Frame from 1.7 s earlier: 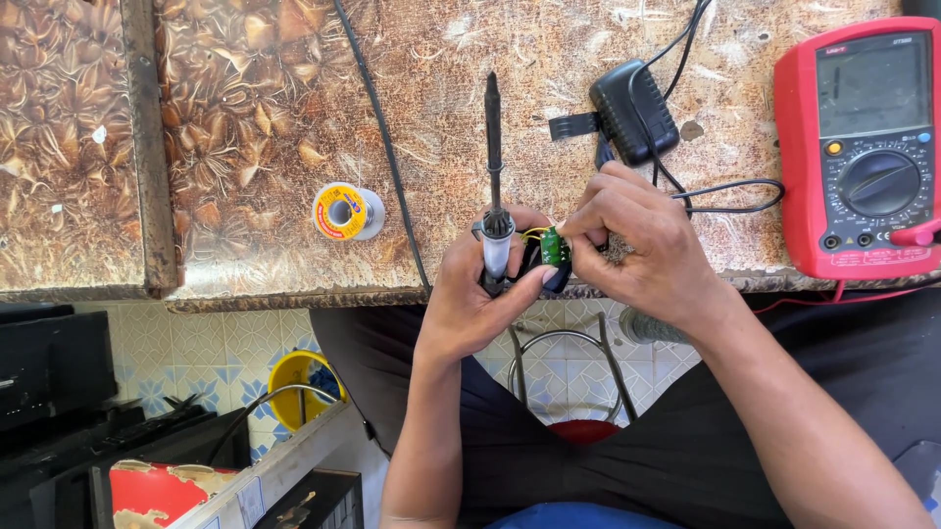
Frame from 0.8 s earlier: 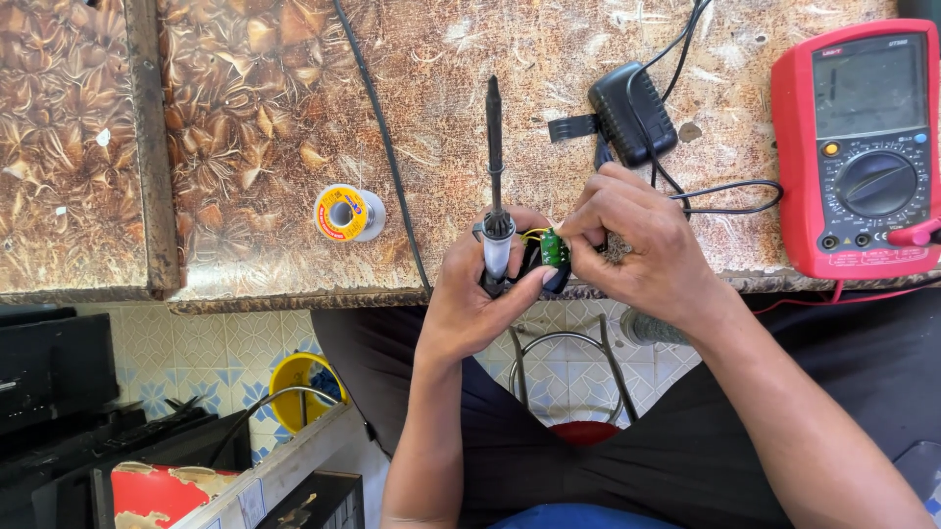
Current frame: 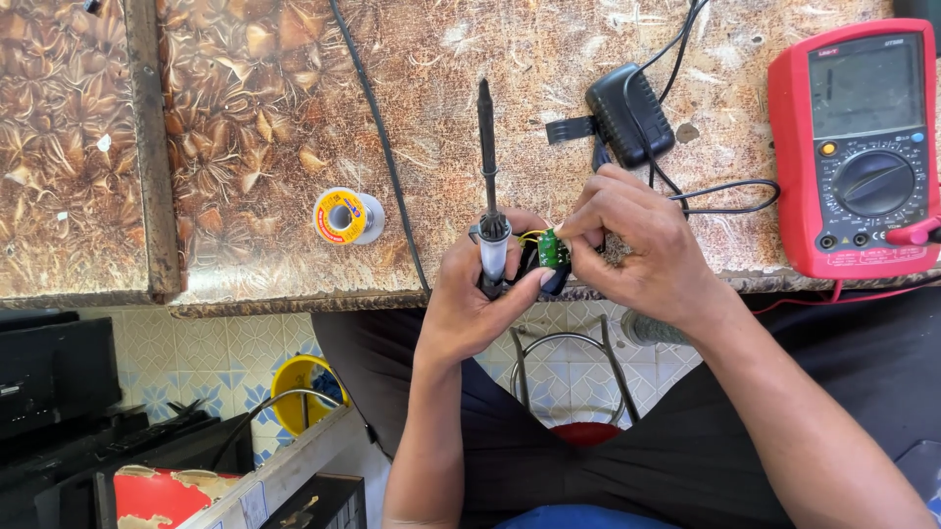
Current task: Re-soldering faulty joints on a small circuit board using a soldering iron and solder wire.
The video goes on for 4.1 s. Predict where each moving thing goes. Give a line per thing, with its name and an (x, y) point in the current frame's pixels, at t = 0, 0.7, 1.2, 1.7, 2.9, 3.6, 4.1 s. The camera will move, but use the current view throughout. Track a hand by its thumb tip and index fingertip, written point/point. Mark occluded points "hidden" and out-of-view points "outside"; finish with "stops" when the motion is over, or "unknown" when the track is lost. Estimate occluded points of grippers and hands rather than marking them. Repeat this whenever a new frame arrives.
small green circuit board wired to black casing: (550, 250) (550, 250) (551, 252) (550, 249) (554, 219) stops
left hand: (552, 268)/(514, 282) (552, 268)/(513, 281) (550, 269)/(512, 282) (550, 267)/(512, 281) (547, 249)/(507, 273) stops
right hand: (572, 228)/(566, 244) (570, 227)/(567, 245) (567, 227)/(568, 247) (574, 229)/(565, 243) (561, 220)/(556, 225) (556, 224)/(548, 228) (553, 224)/(550, 230)

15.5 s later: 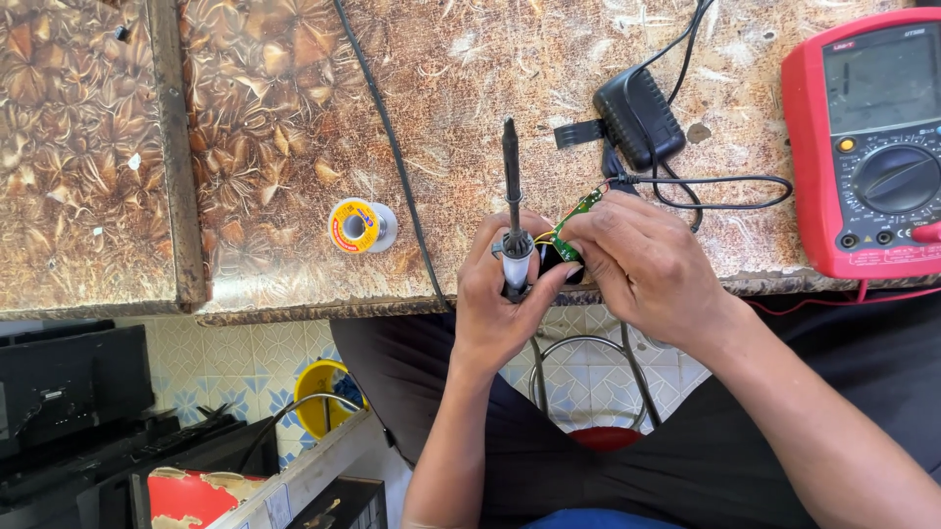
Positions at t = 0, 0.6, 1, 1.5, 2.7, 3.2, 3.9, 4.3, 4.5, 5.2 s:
right hand: (576, 233)/(556, 237) (576, 234)/(559, 237) (574, 233)/(559, 236) (574, 233)/(558, 236) (573, 231)/(557, 235) (574, 233)/(557, 239) (575, 228)/(555, 229) (578, 228)/(564, 226) (583, 226)/(565, 226) (596, 243)/(582, 243)

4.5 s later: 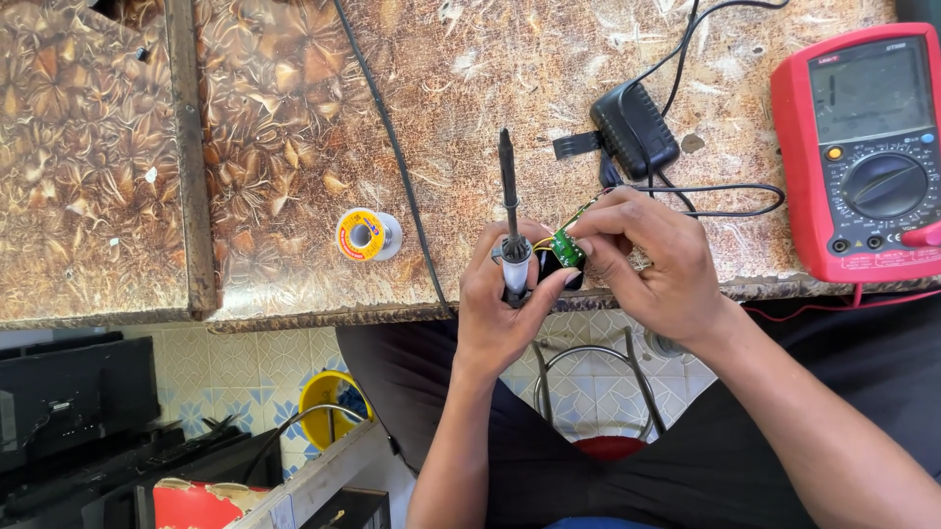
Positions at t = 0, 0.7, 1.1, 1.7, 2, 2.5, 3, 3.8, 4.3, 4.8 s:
right hand: (580, 232)/(563, 232) (593, 248)/(579, 248) (593, 239)/(581, 242) (574, 240)/(565, 238) (570, 238)/(562, 240) (572, 238)/(562, 240) (574, 237)/(563, 240) (575, 238)/(565, 243) (580, 233)/(565, 233) (665, 162)/(648, 152)

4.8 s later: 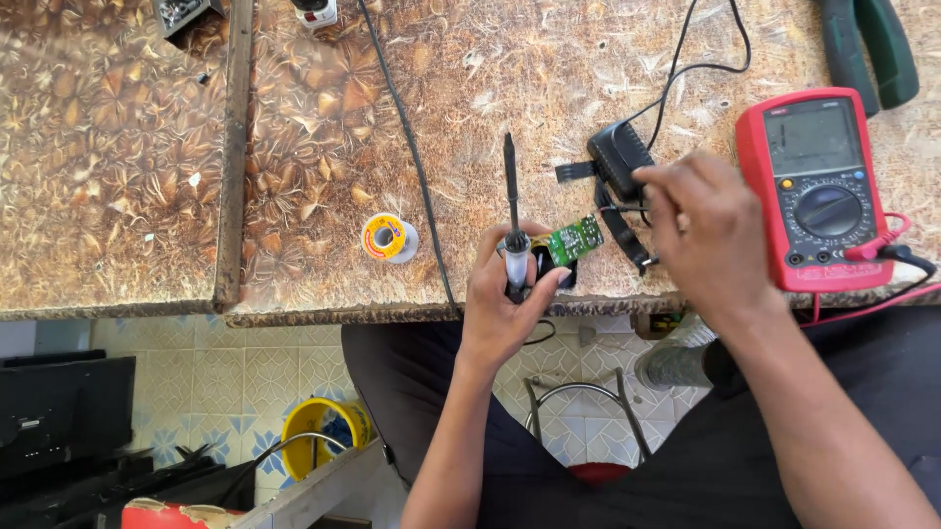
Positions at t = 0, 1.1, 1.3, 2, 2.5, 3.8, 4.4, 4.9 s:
soldering iron: (516, 244) (612, 242) (781, 167) (703, 146) (721, 174) (709, 186) (724, 217) (704, 222)
solder wire spool with yellow label: (388, 238) (388, 238) (388, 238) (452, 240) (453, 267) (451, 291) (445, 286) (445, 286)
left hand: (561, 267)/(531, 285) (572, 335)/(590, 266) (451, 255)/(409, 232) (489, 234)/(468, 226) (489, 252)/(474, 250) (496, 280)/(486, 280) stops
right hand: (651, 184)/(637, 175) (615, 330)/(631, 309) (781, 241)/(808, 256) (729, 199)/(742, 152) (783, 193)/(763, 167) (768, 200)/(752, 181) (777, 222)/(776, 208) (756, 230)/(755, 211)

